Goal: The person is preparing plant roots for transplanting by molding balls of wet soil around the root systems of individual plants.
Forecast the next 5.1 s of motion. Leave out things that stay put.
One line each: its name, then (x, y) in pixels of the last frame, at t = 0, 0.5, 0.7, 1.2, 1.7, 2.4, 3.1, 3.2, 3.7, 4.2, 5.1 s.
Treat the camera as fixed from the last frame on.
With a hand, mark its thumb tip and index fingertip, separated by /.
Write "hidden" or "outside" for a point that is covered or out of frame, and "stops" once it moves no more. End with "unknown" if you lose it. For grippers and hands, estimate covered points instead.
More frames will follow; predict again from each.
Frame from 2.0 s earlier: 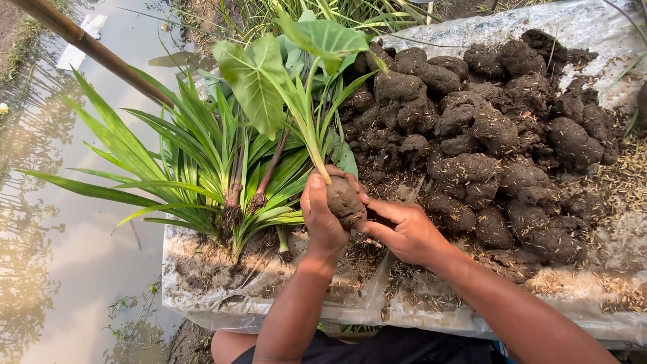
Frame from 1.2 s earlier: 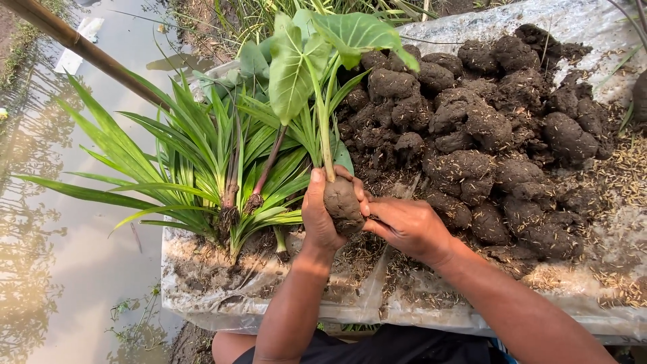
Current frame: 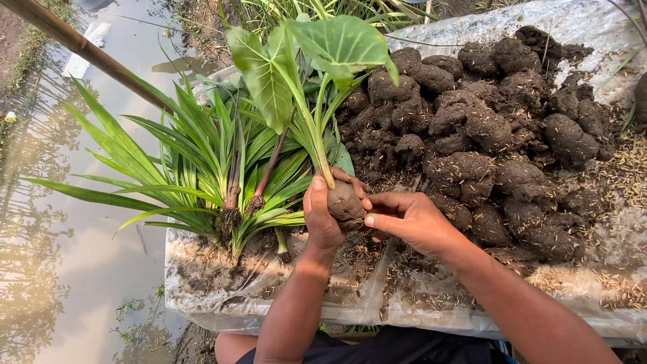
broad-leaved taro seedling with mud root ball: (344, 201) (351, 199) (345, 199) (352, 195) (356, 202) (358, 197) (352, 197) (358, 197) (361, 191) (378, 208) (369, 204)
left hand: (314, 179)/(342, 179) (326, 179)/(352, 181) (316, 175)/(342, 175) (322, 182)/(343, 175) (324, 188)/(360, 183) (352, 198)/(358, 170) (335, 193)/(353, 180) (344, 192)/(362, 185) (339, 196)/(359, 178) (356, 194)/(382, 189) (358, 200)/(361, 178)
right hand: (368, 222)/(365, 202) (370, 211)/(367, 204) (366, 220)/(365, 204) (358, 217)/(363, 194) (391, 160)/(363, 148) (374, 192)/(353, 163) (373, 187)/(356, 163) (378, 174)/(342, 160) (384, 184)/(355, 158) (391, 175)/(362, 190) (373, 204)/(351, 191)

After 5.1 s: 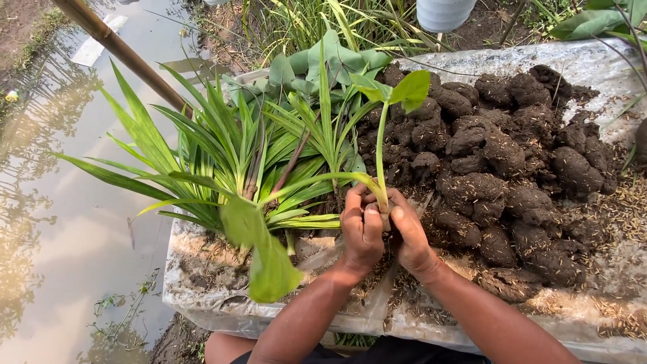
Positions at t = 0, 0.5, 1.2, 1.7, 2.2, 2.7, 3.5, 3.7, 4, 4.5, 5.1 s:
broad-leaved taro seedling with mud root ball: (384, 212) (389, 205) (367, 197) (375, 191) (360, 195) (360, 196) (352, 199) (357, 200) (352, 196) (357, 195) (362, 194)
left hand: (374, 207)/(377, 186) (373, 194)/(394, 173) (357, 195)/(357, 185) (358, 179)/(376, 178) (360, 175)/(372, 176) (359, 174)/(366, 178) (339, 167)/(360, 174) (340, 167)/(365, 176) (334, 166)/(361, 176) (326, 176)/(359, 174) (346, 182)/(361, 172)
right hand: (389, 212)/(366, 198) (428, 189)/(388, 196) (369, 208)/(374, 171) (370, 218)/(375, 177) (368, 214)/(374, 171) (363, 216)/(368, 171) (368, 211)/(365, 172) (359, 214)/(365, 173) (355, 227)/(359, 173) (353, 224)/(365, 173) (370, 211)/(374, 172)

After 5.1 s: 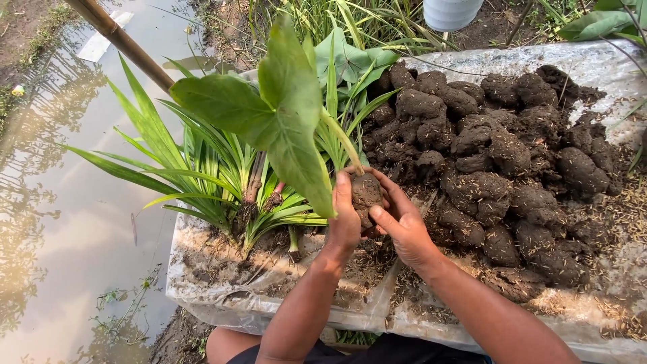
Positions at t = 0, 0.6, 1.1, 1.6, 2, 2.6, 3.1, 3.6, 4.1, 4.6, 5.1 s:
broad-leaved taro seedling with mud root ball: (366, 193) (374, 193) (367, 193) (370, 193) (368, 195) (371, 196) (363, 195) (349, 194) (348, 195) (361, 201) (385, 203)
left hand: (349, 181)/(365, 171) (355, 184)/(369, 176) (345, 181)/(369, 169) (354, 179)/(369, 175) (341, 186)/(368, 177) (350, 188)/(370, 176) (331, 177)/(359, 172) (319, 170)/(341, 180) (317, 162)/(354, 170) (330, 177)/(354, 187) (367, 191)/(388, 201)
right hand: (373, 210)/(377, 172) (370, 209)/(374, 173) (369, 217)/(374, 175) (364, 215)/(375, 175) (360, 221)/(372, 172) (365, 214)/(374, 173) (373, 202)/(374, 175) (361, 223)/(367, 180) (361, 231)/(369, 188) (384, 199)/(383, 166) (406, 170)/(373, 194)

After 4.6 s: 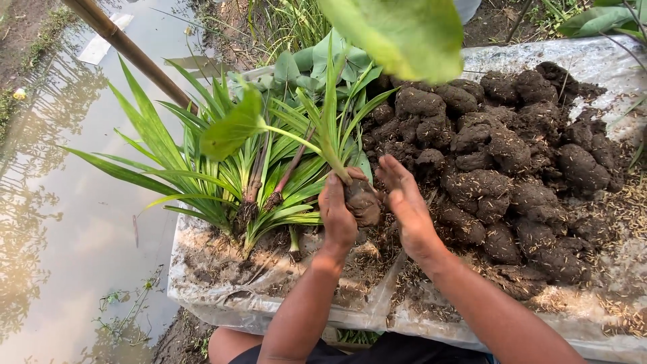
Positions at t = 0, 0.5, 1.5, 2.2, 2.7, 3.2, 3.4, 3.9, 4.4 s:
broad-leaved taro seedling with mud root ball: (361, 200) (385, 202) (382, 208) (379, 208) (380, 205) (386, 207) (387, 208) (385, 207) (374, 207)
left hand: (329, 176)/(354, 186) (367, 190)/(388, 200) (369, 185)/(397, 182) (368, 189)/(356, 166) (370, 183)/(382, 180) (371, 187)/(369, 171) (372, 200)/(365, 180) (357, 176)/(379, 176) (358, 175)/(383, 174)
right hand: (384, 198)/(383, 165) (406, 169)/(372, 193) (397, 196)/(382, 214) (381, 207)/(370, 190) (377, 221)/(375, 203) (406, 203)/(407, 187) (392, 191)/(370, 189) (374, 209)/(358, 197) (357, 226)/(357, 185)

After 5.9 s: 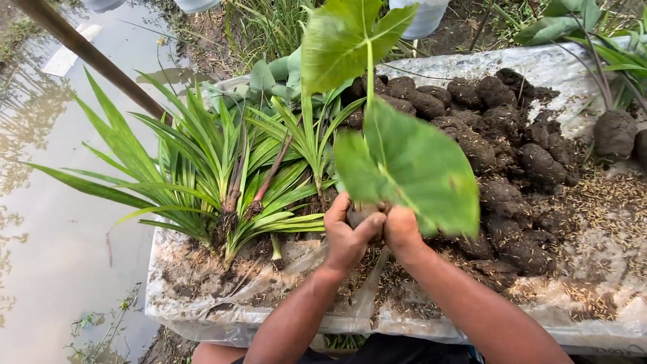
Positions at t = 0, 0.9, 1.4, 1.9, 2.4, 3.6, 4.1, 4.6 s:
broad-leaved taro seedling with mud root ball: (365, 211) (308, 200) (320, 205) (321, 205) (328, 205) (319, 209) (322, 209) (321, 201)
left hand: (372, 202)/(371, 191) (283, 172)/(304, 173) (309, 174)/(327, 177) (310, 175)/(328, 178) (314, 173)/(331, 178) (310, 173)/(333, 183) (314, 175)/(335, 184) (303, 171)/(322, 176)
right hand: (407, 174)/(378, 165) (337, 226)/(339, 194) (336, 232)/(348, 203) (336, 230)/(349, 203) (344, 233)/(352, 202) (336, 239)/(344, 202) (337, 237)/(348, 204) (337, 230)/(345, 196)

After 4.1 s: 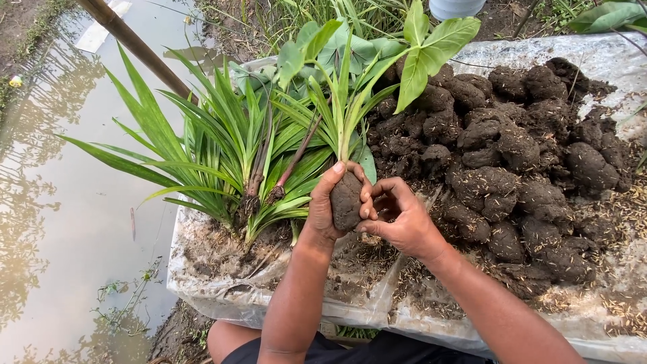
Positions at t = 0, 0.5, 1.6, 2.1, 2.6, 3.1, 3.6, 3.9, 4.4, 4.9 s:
broad-leaved taro seedling with mud root ball: (346, 198) (345, 191) (353, 192) (354, 193) (354, 192) (348, 190) (349, 185) (352, 187) stops
left hand: (340, 163)/(361, 174) (328, 158)/(348, 164) (336, 160)/(348, 167) (347, 160)/(354, 166) (344, 162)/(355, 169) (326, 160)/(347, 162) (354, 166)/(339, 146) (342, 166)/(352, 153) (346, 158)/(355, 161) (347, 158)/(355, 159)
right hand: (359, 228)/(372, 195) (359, 221)/(370, 187) (355, 226)/(363, 184) (360, 222)/(368, 188) (362, 219)/(370, 189) (353, 227)/(364, 186) (361, 214)/(365, 181) (362, 219)/(366, 187) (358, 222)/(366, 178) (358, 223)/(368, 176)

